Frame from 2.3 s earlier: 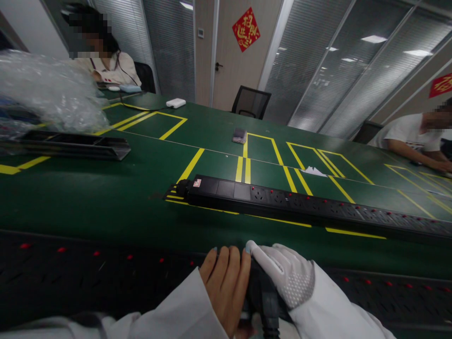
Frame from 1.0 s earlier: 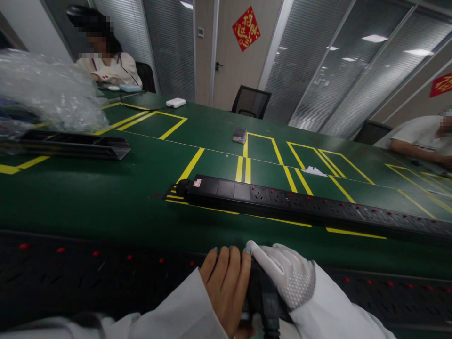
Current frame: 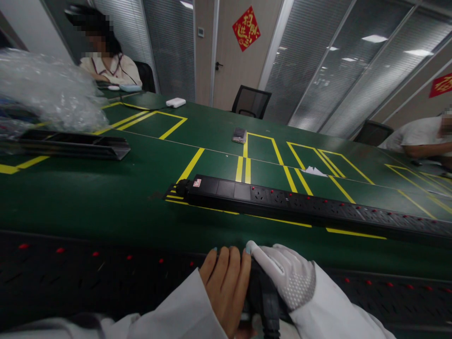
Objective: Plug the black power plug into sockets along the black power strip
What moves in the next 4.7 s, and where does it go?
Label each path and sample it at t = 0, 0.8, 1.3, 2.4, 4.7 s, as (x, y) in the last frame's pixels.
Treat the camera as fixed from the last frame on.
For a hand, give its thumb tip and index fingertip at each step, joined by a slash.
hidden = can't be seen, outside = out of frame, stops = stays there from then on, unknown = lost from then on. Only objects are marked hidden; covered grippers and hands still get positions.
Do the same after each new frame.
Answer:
black power plug: (264, 291) (264, 291) (264, 292) (304, 300) (299, 295)
left hand: (252, 307)/(247, 254) (256, 305)/(246, 254) (257, 307)/(246, 254) (258, 318)/(246, 250) (257, 312)/(245, 248)
right hand: (268, 257)/(252, 243) (267, 257)/(251, 242) (266, 256)/(251, 241) (322, 301)/(309, 265) (295, 295)/(278, 267)

